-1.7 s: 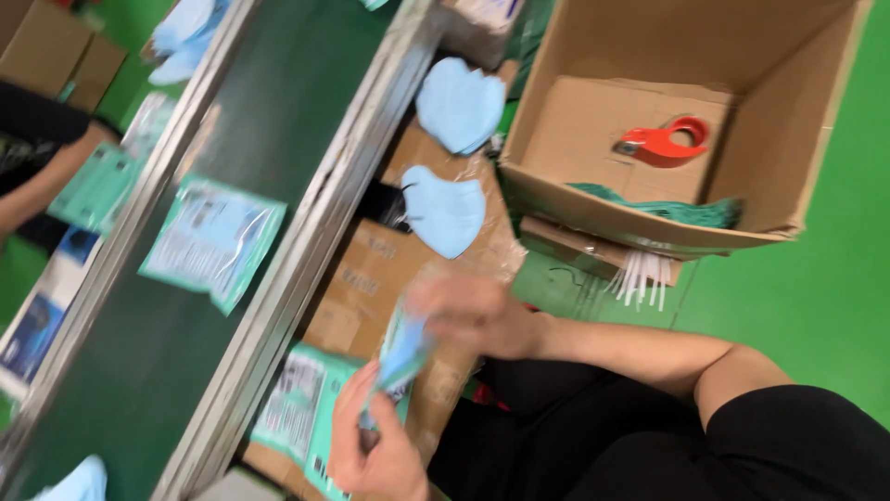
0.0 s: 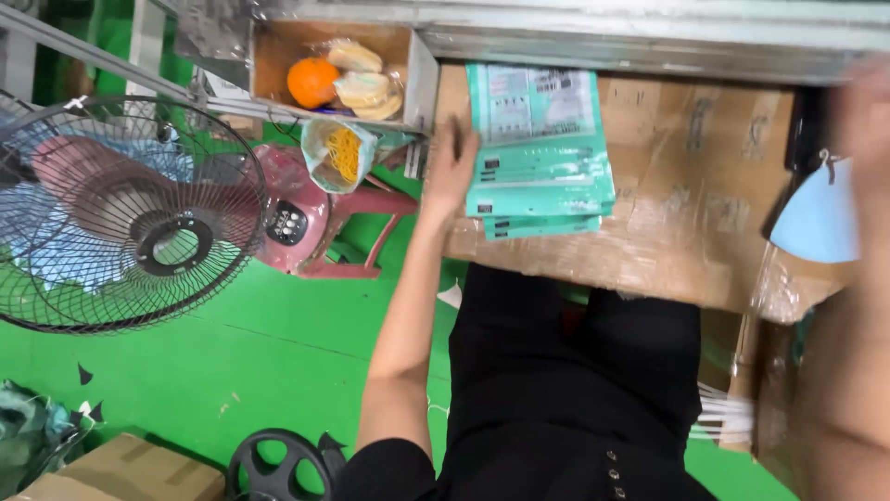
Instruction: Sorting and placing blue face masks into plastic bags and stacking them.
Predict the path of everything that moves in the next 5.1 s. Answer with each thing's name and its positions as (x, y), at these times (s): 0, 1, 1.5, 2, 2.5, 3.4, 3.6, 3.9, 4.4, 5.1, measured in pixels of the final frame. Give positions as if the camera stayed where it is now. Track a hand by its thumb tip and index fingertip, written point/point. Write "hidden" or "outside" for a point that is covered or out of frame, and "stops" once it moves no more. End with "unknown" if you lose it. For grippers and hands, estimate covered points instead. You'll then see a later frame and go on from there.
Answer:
stack of blue masks with white loops: hidden outside outside (777, 177) (764, 194) (729, 166) (720, 91) (624, 109) (733, 164) (755, 185)
green printed plastic bag: (535, 114) (535, 114) (535, 114) (535, 114) (535, 114) (535, 114) (535, 114) (524, 39) (670, 41) (671, 70)
left hand: (479, 135)/(453, 112) (479, 5)/outside outside (719, 248)/(724, 117) (709, 241)/(727, 135) (650, 140)/(661, 86) (576, 81)/(580, 67) (601, 81)/(608, 61) (686, 151)/(691, 149) (641, 184)/(637, 131)
right hand: (792, 102)/(819, 77) (678, 127)/(653, 105) (755, 153)/(830, 109) (726, 220)/(815, 151) (704, 226)/(872, 142) (759, 183)/(779, 170) (756, 94)/(768, 59) (647, 84)/(650, 48) (718, 152)/(746, 137) (769, 163)/(867, 122)

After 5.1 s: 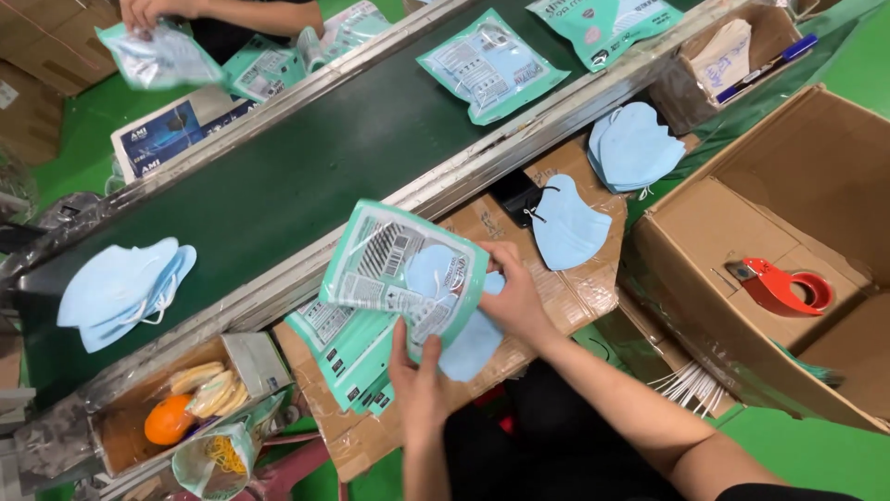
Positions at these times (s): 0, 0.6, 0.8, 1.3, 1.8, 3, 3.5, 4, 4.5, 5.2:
stack of blue masks with white loops: (453, 309) (469, 323) (474, 303) (410, 280) (453, 312) hidden hidden hidden hidden hidden
green printed plastic bag: (403, 271) (418, 276) (413, 282) (415, 288) (442, 321) (469, 167) hidden hidden hidden hidden
stack of blue masks with white loops: (128, 292) (128, 292) (128, 292) (128, 292) (128, 292) (128, 292) (431, 244) (474, 283) (470, 279) (465, 282)
left hand: (433, 340)/(411, 313) (397, 333)/(409, 313) (447, 329)/(439, 316) (501, 338)/(494, 322) (423, 346)/(412, 325) (362, 250)/(318, 232) (456, 257)/(460, 229) (522, 316)/(451, 265) (512, 305)/(464, 268) (517, 322)/(455, 272)
right hand: (463, 287)/(482, 240) (470, 309)/(482, 289) (467, 287)/(493, 236) (469, 303)/(461, 297) (483, 307)/(482, 287) (489, 222)/(497, 215) (485, 252)/(473, 198) (509, 311)/(517, 233) (524, 288)/(527, 251) (525, 282)/(534, 235)

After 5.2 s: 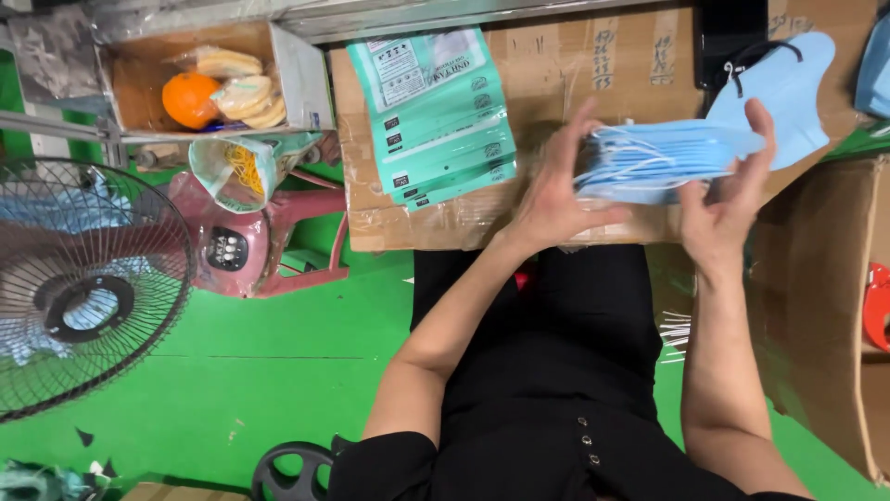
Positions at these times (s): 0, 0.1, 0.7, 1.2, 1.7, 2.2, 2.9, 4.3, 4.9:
stack of blue masks with white loops: (661, 159) (649, 157) (643, 149) (507, 116) (549, 88) (556, 166) (685, 145) (700, 226) (667, 247)
green printed plastic bag: (427, 84) (427, 84) (427, 84) (394, 86) (416, 82) (557, 48) (693, 76) outside outside
left hand: (625, 211)/(592, 105) (626, 217)/(596, 109) (575, 180)/(578, 125) (434, 95)/(434, 91) (444, 93)/(448, 89) (505, 109)/(507, 98) (591, 159)/(563, 125) (590, 158)/(590, 146) (618, 196)/(623, 185)
right hand: (675, 170)/(747, 113) (653, 185)/(742, 108) (677, 158)/(694, 121) (551, 93)/(543, 65) (592, 66)/(574, 61) (561, 134)/(571, 123) (669, 115)/(798, 71) (773, 151)/(773, 144) (687, 182)/(687, 174)

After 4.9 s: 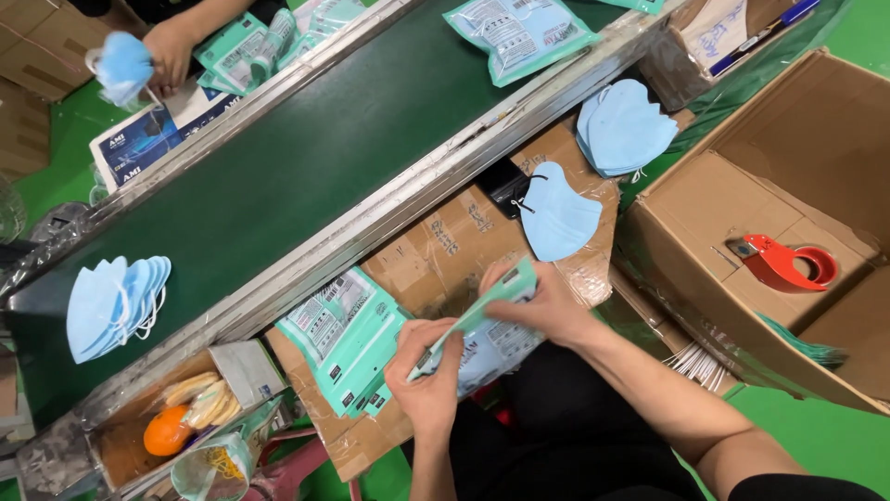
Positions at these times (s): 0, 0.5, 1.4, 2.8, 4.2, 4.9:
blue masks with black loops: (559, 213) (559, 213) (529, 247) (462, 263) (422, 264) (422, 264)
stack of blue masks with white loops: (117, 305) (117, 305) (117, 305) (189, 302) (440, 318) (290, 361)
green printed plastic bag: (338, 327) (338, 327) (338, 327) (338, 327) (338, 327) (295, 339)
left hand: (458, 333)/(453, 326) (491, 297)/(446, 263) (510, 268)/(500, 244) (272, 237)/(271, 234) (494, 330)/(444, 297) (353, 334)/(342, 322)

